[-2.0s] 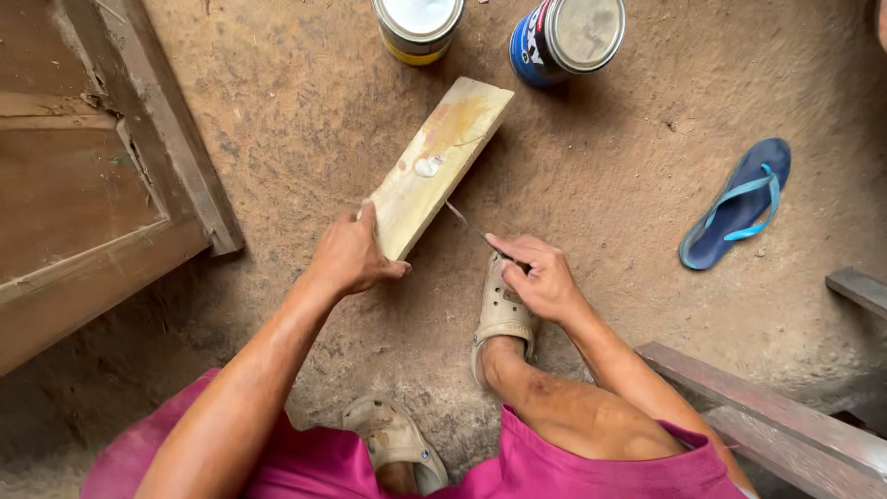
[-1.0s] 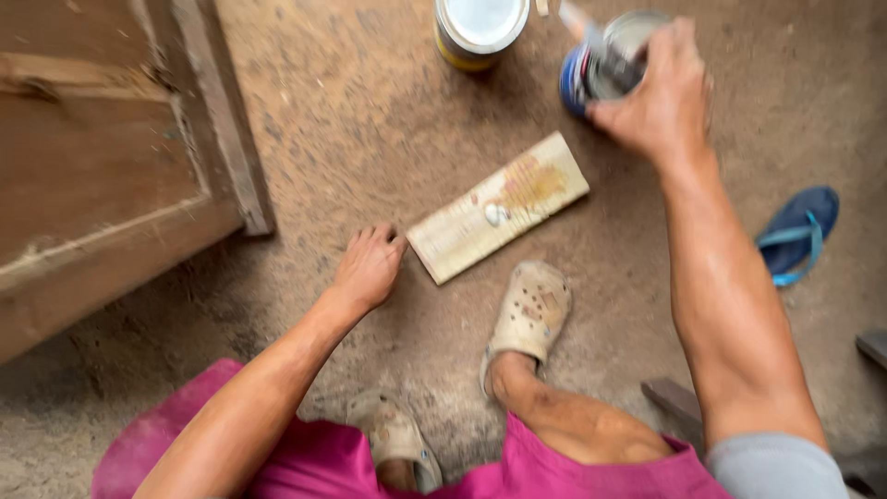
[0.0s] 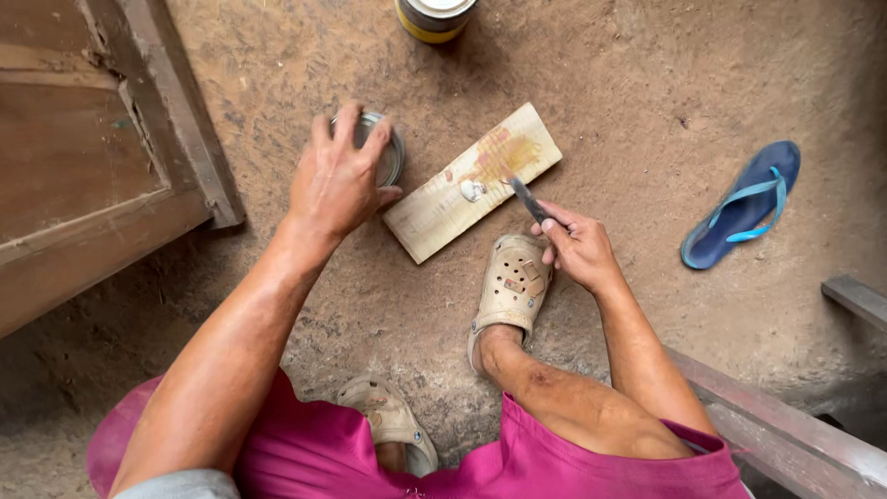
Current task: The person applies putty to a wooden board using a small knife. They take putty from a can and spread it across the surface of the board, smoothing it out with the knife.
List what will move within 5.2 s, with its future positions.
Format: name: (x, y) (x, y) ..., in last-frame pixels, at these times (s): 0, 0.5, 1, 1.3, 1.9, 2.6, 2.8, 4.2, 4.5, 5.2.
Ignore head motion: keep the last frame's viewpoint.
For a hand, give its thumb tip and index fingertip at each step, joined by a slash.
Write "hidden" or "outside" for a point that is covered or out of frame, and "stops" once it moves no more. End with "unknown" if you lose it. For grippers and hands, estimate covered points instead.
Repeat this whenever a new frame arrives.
small black-handled knife: (527, 198) (521, 193) (491, 180) (443, 184) (424, 195) (427, 192) (441, 172) (434, 173) (437, 183) (517, 206)
blue-labelled putty can: (373, 150) (373, 150) (373, 150) (367, 157) (389, 169) (384, 163) (364, 155) (370, 160) (367, 159) (350, 157)
round metal can lid: (371, 146) (366, 155) (295, 150) hidden hidden hidden hidden hidden hidden (301, 175)
left hand: (397, 199)/(392, 123) (391, 205)/(384, 132) (342, 171)/(310, 118) (379, 217)/(342, 118) (395, 227)/(394, 141) (392, 226)/(383, 139) (375, 215)/(342, 117) (382, 220)/(351, 123) (379, 222)/(345, 122) (353, 216)/(319, 115)
right hand: (548, 224)/(539, 203) (537, 213)/(531, 196) (515, 209)/(502, 190) (480, 200)/(464, 175) (462, 193)/(454, 187) (443, 205)/(443, 187) (467, 196)/(469, 178) (462, 198)/(453, 188) (457, 207)/(442, 182) (532, 228)/(526, 207)

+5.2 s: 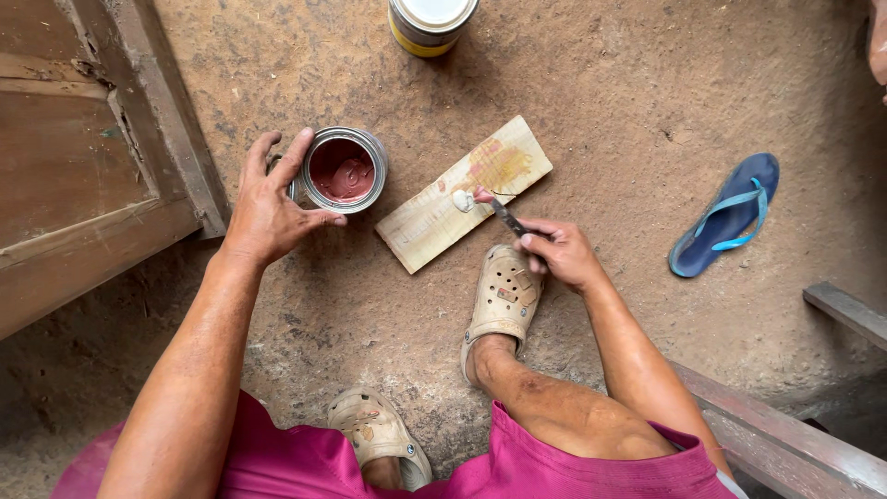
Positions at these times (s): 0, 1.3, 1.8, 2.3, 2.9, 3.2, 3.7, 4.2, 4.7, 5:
small black-handled knife: (507, 218) (549, 210) (542, 218) (587, 160) hidden hidden hidden hidden hidden hidden
blue-labelled putty can: (342, 171) (490, 82) (513, 38) stops
round metal can lid: (292, 189) (493, 67) (525, 19) stops
left hand: (345, 229)/(311, 130) (494, 104)/(544, 30) (484, 170)/(467, 87) (412, 285)/(391, 185) unknown
right hand: (523, 239)/(517, 218) (563, 230)/(554, 204) (557, 249)/(552, 227) (593, 205)/(589, 176) unknown

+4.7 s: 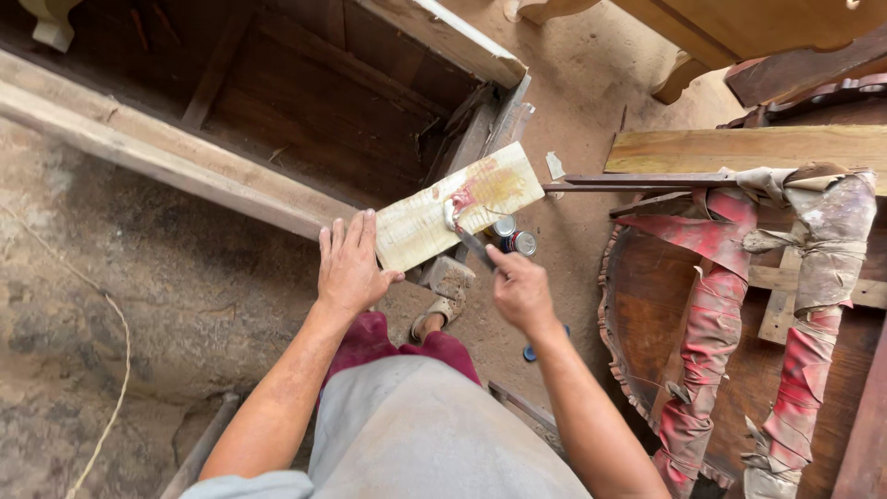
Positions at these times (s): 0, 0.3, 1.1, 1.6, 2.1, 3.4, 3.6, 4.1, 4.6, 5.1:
small black-handled knife: (474, 245) (473, 238) (492, 218) (491, 220) (507, 221) (495, 234) (464, 240) (479, 240) stops
right hand: (501, 264)/(492, 242) (495, 258)/(488, 236) (505, 242)/(489, 225) (509, 243)/(491, 229) (518, 235)/(499, 218) (500, 241)/(490, 228) (490, 254)/(477, 243) (501, 248)/(487, 235) (500, 249)/(487, 232) (493, 253)/(483, 237)

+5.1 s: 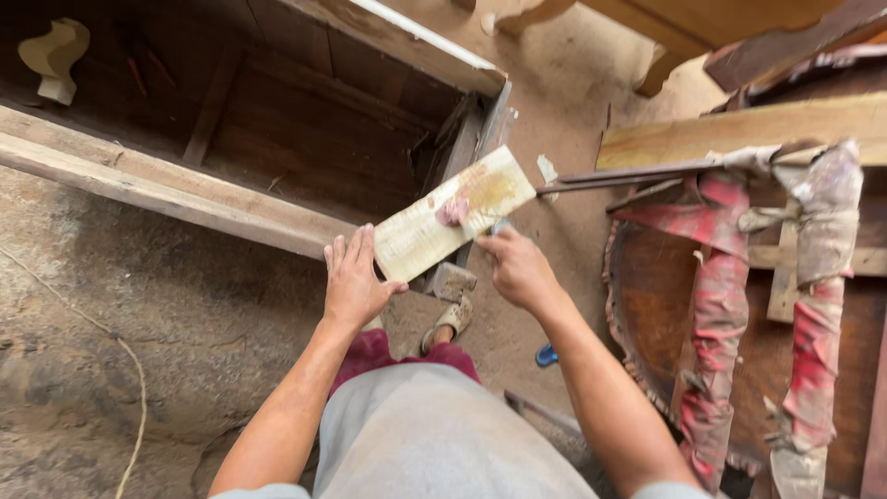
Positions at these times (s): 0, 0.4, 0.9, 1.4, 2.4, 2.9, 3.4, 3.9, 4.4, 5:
small black-handled knife: (477, 237) (498, 232) (481, 232) (482, 238) (468, 227) (474, 223) (490, 236) (500, 218) (479, 221) (485, 222)
right hand: (493, 251)/(483, 236) (509, 235)/(495, 223) (503, 244)/(485, 234) (497, 246)/(488, 234) (497, 250)/(479, 235) (506, 242)/(487, 230) (511, 254)/(496, 236) (514, 236)/(505, 221) (499, 236)/(486, 219) (501, 239)/(490, 224)

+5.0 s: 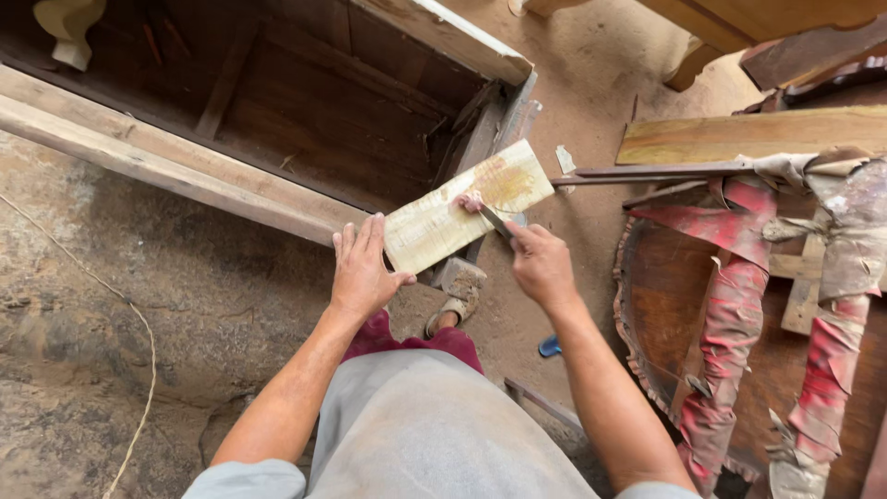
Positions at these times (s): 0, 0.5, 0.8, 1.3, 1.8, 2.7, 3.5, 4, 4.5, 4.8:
small black-handled knife: (496, 222) (496, 227) (527, 246) (493, 250) (504, 225) (500, 261) (477, 248) (533, 258) (529, 251) (506, 234)
left hand: (413, 284)/(376, 217) (413, 288)/(385, 216) (413, 286)/(398, 217) stops
right hand: (512, 240)/(501, 224) (519, 259)/(502, 227) (532, 280)/(532, 255) (490, 278)/(501, 250) (508, 247)/(510, 229) (505, 287)/(510, 261) (491, 269)/(492, 251) (540, 280)/(541, 258) (535, 275)/(531, 257) (523, 258)/(518, 240)

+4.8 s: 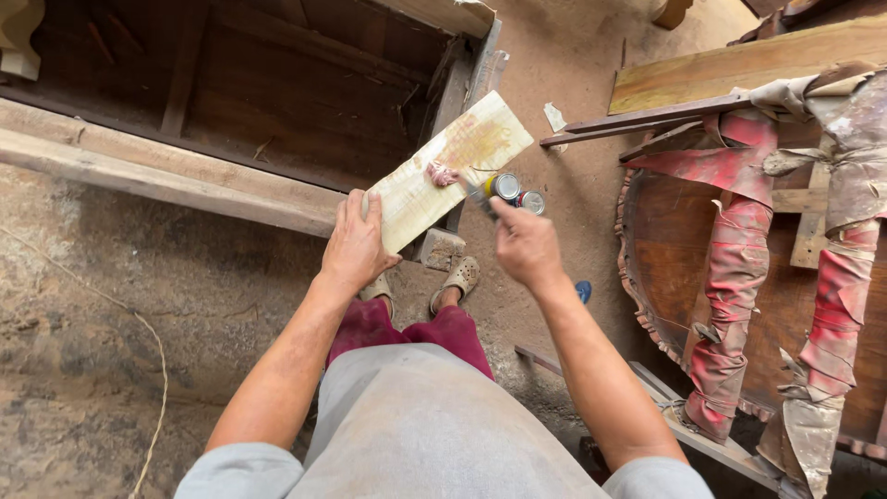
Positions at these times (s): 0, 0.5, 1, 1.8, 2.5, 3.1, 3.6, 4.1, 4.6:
pale wooden board: (445, 172) (443, 175) (445, 179) (442, 177) (422, 178) outside outside outside outside
small black-handled knife: (481, 198) (485, 196) (462, 197) (474, 203) (470, 158) outside outside outside outside
left hand: (397, 264)/(370, 195) (401, 269)/(372, 194) (401, 268)/(374, 195) (399, 263)/(371, 194) (361, 207)/(361, 194) outside outside outside outside
right hand: (501, 221)/(495, 203) (507, 208)/(497, 192) (504, 209)/(478, 198) (506, 221)/(475, 202) (502, 162)/(480, 147) outside outside outside outside

